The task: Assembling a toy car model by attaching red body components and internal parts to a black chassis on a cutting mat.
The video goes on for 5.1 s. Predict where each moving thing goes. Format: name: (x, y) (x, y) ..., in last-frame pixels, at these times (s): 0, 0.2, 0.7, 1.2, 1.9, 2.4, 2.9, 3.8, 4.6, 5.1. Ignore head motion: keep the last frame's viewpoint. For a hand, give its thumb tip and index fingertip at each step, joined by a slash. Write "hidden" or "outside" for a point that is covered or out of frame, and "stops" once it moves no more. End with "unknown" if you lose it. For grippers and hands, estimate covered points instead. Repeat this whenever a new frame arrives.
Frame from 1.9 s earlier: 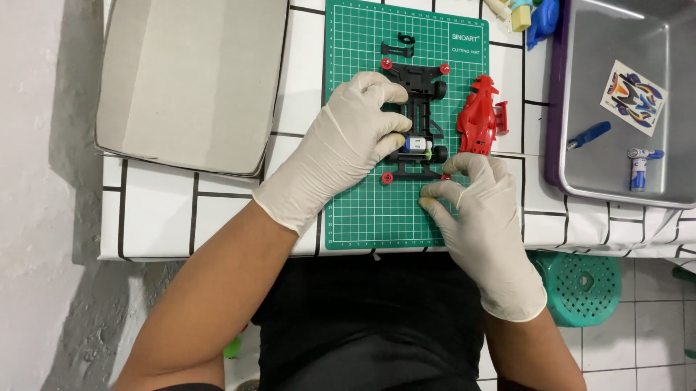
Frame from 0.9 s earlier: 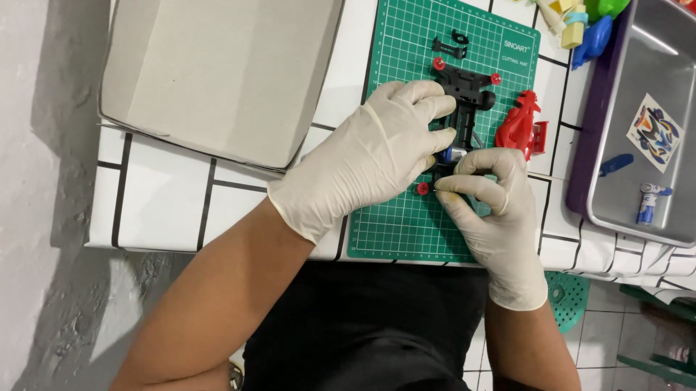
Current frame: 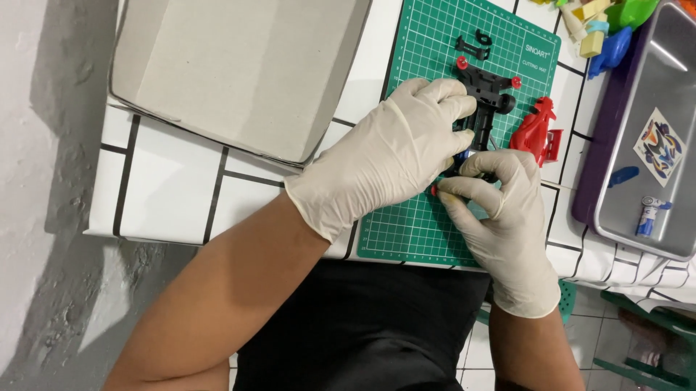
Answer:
black toy car chassis: (476, 128) (477, 129) (480, 127) (482, 128) (485, 126) (490, 126) (498, 143) (511, 152) (521, 151) (508, 146)
red car body shell: (533, 130) (533, 130) (533, 130) (533, 130) (533, 130) (533, 130) (533, 130) (526, 155) (582, 184) (578, 181)
left hand: (454, 151)/(460, 142) (454, 149)/(456, 144) (470, 134)/(472, 107) (454, 159)/(459, 145) (461, 149)/(460, 144) (456, 153)/(466, 140) (462, 164)/(480, 144) (477, 170)/(501, 125) (486, 170)/(527, 114) (471, 182)/(509, 108)
right hand: (442, 183)/(445, 182) (443, 186)/(445, 183) (438, 192)/(440, 182) (453, 197)/(461, 179) (438, 191)/(445, 184) (440, 194)/(450, 187) (545, 201)/(574, 149) (514, 199)/(533, 143) (587, 253)/(618, 169) (578, 244)/(597, 165)

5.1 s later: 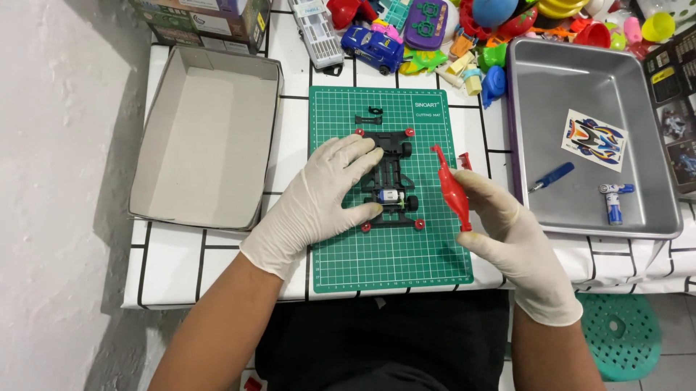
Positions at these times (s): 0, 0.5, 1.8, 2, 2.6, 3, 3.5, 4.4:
red car body shell: (451, 189) (403, 182) (433, 175) (434, 176) (429, 139) stops
black plastic retainer bar: (369, 119) (369, 119) (369, 119) (371, 121) (389, 140) (397, 151) (391, 169) (387, 176)
left hand: (380, 212)/(382, 153) (384, 216)/(372, 140) (354, 124)/(365, 104) (356, 117)/(360, 115) (380, 128)/(375, 132) (393, 152)/(393, 143) (388, 149)/(386, 140) (390, 151)/(387, 145)
right hand: (458, 238)/(458, 174) (401, 222)/(400, 165) (425, 209)/(435, 166) (429, 213)/(443, 166) (400, 135)/(399, 114) (407, 156)/(405, 144) (398, 175)/(391, 166) (401, 177)/(394, 175)

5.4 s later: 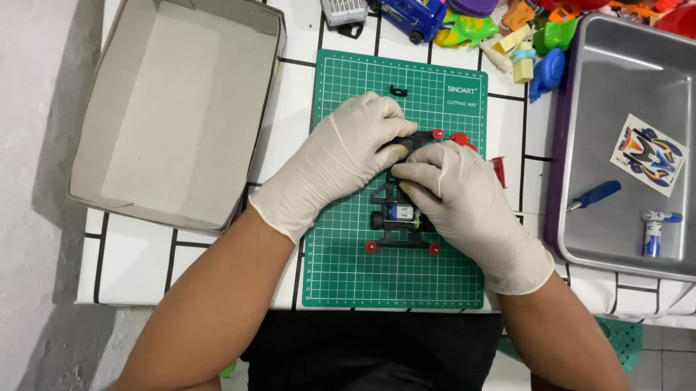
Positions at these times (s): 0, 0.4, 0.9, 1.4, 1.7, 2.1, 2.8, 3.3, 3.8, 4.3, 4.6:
black toy car chassis: (396, 193) (395, 193) (403, 191) (405, 191) (404, 190) (394, 195) (387, 203) (388, 206) (408, 163) (433, 133) (436, 156)
red car body shell: (461, 141) (461, 141) (461, 141) (458, 180) (463, 183) (420, 199) (416, 193) (420, 183) (432, 183) (425, 158) (426, 173)
left hand: (405, 148)/(415, 131) (405, 150)/(415, 130) (405, 150)/(414, 131) (400, 152)/(413, 119) (394, 164)/(416, 103) (392, 157)/(426, 93) (392, 155)/(432, 96) (396, 154)/(433, 92) (421, 171)/(445, 80) (443, 189)/(459, 122) (452, 186)/(470, 121)
right hand: (405, 180)/(395, 170) (406, 181)/(395, 171) (481, 207)/(482, 166) (454, 224)/(451, 170) (454, 228)/(462, 171) (417, 252)/(417, 193) (411, 247)/(413, 188) (411, 235)/(425, 173) (411, 224)/(447, 166) (395, 184)/(448, 154) (405, 189)/(452, 162)

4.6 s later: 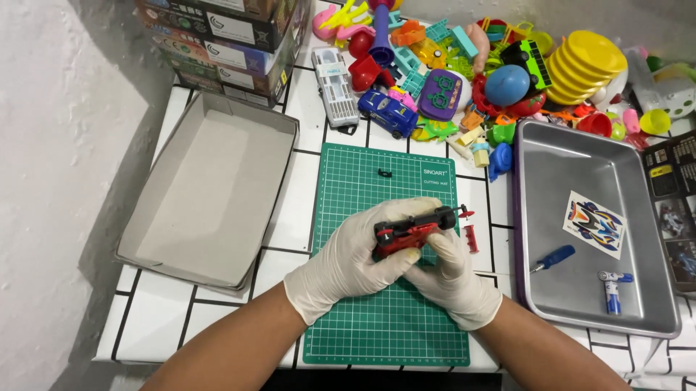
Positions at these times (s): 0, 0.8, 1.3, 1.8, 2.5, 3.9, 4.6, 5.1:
black toy car chassis: (413, 225) (372, 219) (373, 222) (375, 206) (378, 204) (350, 169) (355, 172) (368, 186)
red car body shell: (408, 238) (379, 193) (380, 192) (378, 187) (379, 191) (367, 188) (371, 194) (382, 205)
red rear spoiler: (471, 239) (471, 239) (471, 239) (469, 240) (466, 242) (401, 228) (410, 230) (410, 230)
left hand: (423, 247)/(432, 200) (388, 175)/(389, 175) (395, 180)/(391, 176) (394, 181)/(388, 172) (390, 183)/(391, 169) (398, 199)/(371, 156) (401, 202)/(381, 161) (419, 213)/(388, 169)
right hand: (393, 252)/(429, 230) (391, 230)/(396, 191) (390, 226)/(397, 191) (399, 225)/(409, 186) (472, 257)/(461, 219) (394, 246)/(415, 209) (407, 234)/(413, 228) (404, 235)/(407, 234)

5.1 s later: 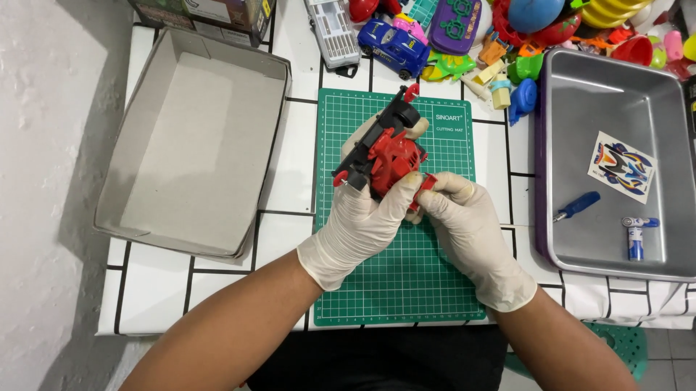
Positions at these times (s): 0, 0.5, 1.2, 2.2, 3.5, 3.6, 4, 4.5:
black toy car chassis: (376, 138) (397, 157) (416, 164) (332, 115) (360, 133) (360, 134) (360, 139) (366, 143)
red car body shell: (394, 161) (409, 173) (423, 181) (332, 106) (363, 119) (363, 121) (365, 127) (369, 130)
red rear spoiler: (424, 187) (430, 186) (434, 190) (366, 135) (382, 142) (382, 144) (383, 151) (387, 154)
small black locking clip: hidden (394, 121) (394, 121) hidden (387, 183) stops
left hand: (437, 167)/(401, 116) (431, 174)/(432, 136) (445, 191)/(436, 135) (330, 85)/(327, 73) (362, 96)/(363, 95) (365, 97)/(367, 93) (369, 101)/(372, 101) (370, 102)/(372, 104)
right hand: (417, 193)/(419, 191) (416, 193)/(419, 203) (426, 201)/(423, 209) (400, 137)/(399, 114) (397, 172)/(398, 179) (394, 173)/(394, 178) (389, 179)/(390, 185) (395, 179)/(391, 182)

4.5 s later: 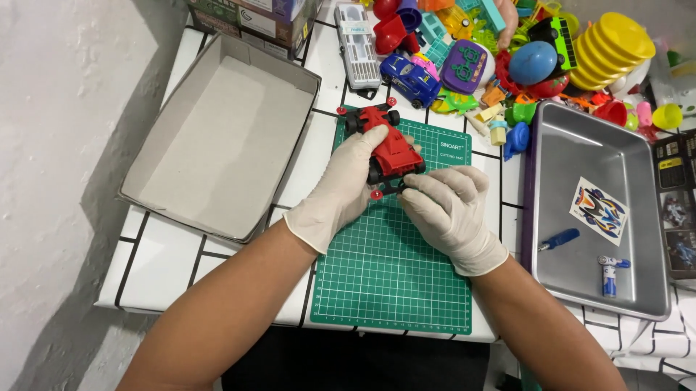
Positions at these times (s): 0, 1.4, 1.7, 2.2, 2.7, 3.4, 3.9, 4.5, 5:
right hand: (405, 190)/(403, 189) (408, 177)/(410, 169) (413, 174)/(416, 171) (407, 174)/(414, 168) (406, 176)/(414, 169) (416, 179)/(410, 177) (420, 180)/(403, 179) (417, 179)/(416, 172) (412, 185)/(417, 173)

